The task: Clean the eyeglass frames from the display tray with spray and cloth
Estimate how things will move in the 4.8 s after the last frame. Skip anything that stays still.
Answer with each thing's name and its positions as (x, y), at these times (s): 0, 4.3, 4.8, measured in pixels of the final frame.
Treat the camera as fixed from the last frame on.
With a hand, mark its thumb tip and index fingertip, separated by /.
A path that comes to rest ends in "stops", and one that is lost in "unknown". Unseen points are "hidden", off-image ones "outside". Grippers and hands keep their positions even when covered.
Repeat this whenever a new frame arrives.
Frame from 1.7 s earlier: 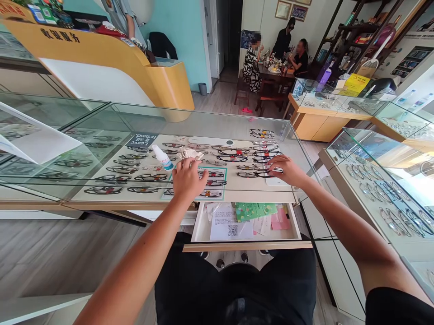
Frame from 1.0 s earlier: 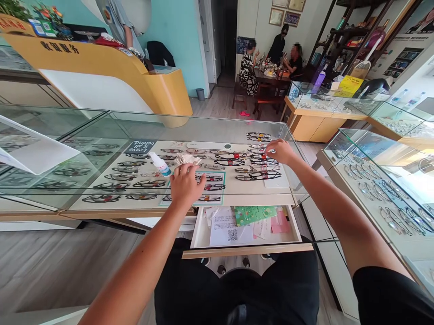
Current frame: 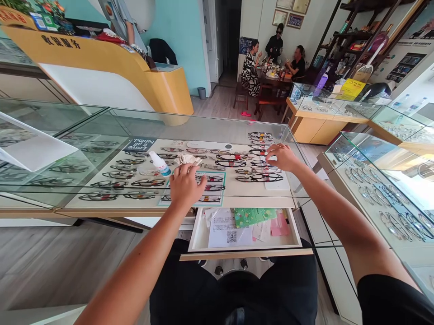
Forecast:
left hand: (202, 175)/(200, 168) (205, 182)/(189, 193) (199, 178)/(188, 188)

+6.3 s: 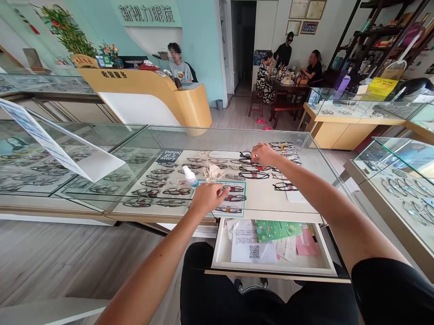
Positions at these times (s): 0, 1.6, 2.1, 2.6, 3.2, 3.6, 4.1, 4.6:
thin dark eyeglasses with orange tag: hidden hidden hidden (263, 197) (256, 154) (251, 143) stops

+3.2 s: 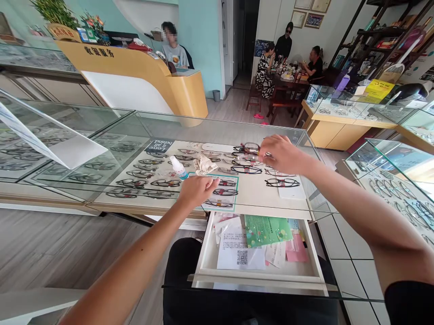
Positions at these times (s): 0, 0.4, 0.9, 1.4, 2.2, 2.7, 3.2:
thin dark eyeglasses with orange tag: (250, 148) (246, 137) stops
right hand: (260, 158)/(259, 163) (246, 141)/(246, 143) (245, 143)/(245, 144) (235, 147)/(232, 142) unknown

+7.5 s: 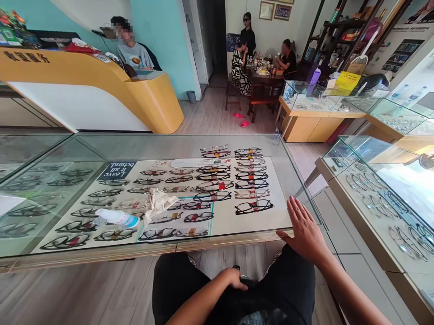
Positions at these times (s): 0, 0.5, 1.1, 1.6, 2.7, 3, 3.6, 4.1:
black round eyeglasses: (254, 207) (259, 206) (252, 192) (227, 154) (231, 158) (231, 157) (213, 150) (232, 154)
left hand: (251, 297)/(244, 287) (259, 220)/(259, 222) (255, 192)/(250, 191) (227, 157)/(223, 158) (229, 159)/(227, 162) (230, 159)/(226, 162) (212, 149)/(211, 154) (231, 166)/(226, 168)
right hand: (278, 227)/(289, 199) (277, 225)/(288, 197) (277, 219)/(278, 196) (228, 161)/(232, 162) (241, 163)/(233, 156) (237, 166)/(234, 160) (241, 166)/(241, 169) (225, 175)/(224, 168)

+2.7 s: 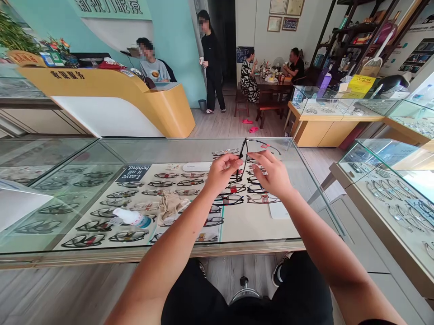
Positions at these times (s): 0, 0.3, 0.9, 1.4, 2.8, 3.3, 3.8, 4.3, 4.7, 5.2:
white spray bottle: (132, 218) (132, 218) (132, 218) (132, 218) (187, 171) (225, 166) (230, 167) stops
black round eyeglasses: (245, 159) (244, 158) (226, 151) (246, 155) (258, 155) (249, 164) (240, 169) (240, 169) (250, 160) (255, 157)
left hand: (244, 160)/(240, 163) (245, 160)/(240, 163) (227, 150)/(225, 155) (246, 167)/(240, 169) (184, 156)/(194, 166) (224, 147)/(231, 172) (233, 154)/(234, 171) (233, 154)/(233, 173) (237, 157)/(236, 176) (231, 153)/(234, 172)
right hand: (255, 164)/(247, 157) (250, 168)/(247, 162) (254, 167)/(254, 171) (239, 176)/(238, 169) (252, 164)/(249, 159) (246, 172)/(240, 173) (241, 180)/(235, 184) (242, 179)/(237, 183) (250, 169)/(242, 170) (257, 163)/(248, 163)

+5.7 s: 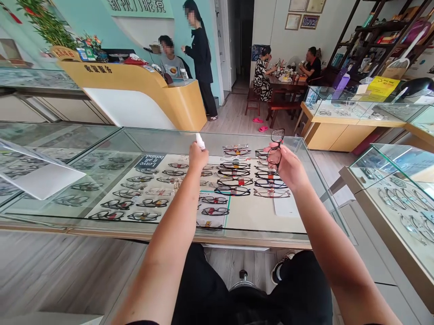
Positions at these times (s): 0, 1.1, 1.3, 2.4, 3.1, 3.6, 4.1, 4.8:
beige cleaning cloth: hidden (186, 193) (186, 192) (221, 168) (245, 180) (246, 189) (248, 199) (172, 267)
black round eyeglasses: (276, 148) (277, 149) (276, 149) (281, 157) (287, 156) (294, 152) (289, 154) (313, 193)
right hand: (280, 147)/(270, 146) (280, 149)/(272, 147) (280, 149)/(272, 148) (291, 159)/(276, 157) (299, 158)/(280, 158) (304, 154)/(286, 153) (299, 155)/(282, 155) (308, 193)/(303, 198)

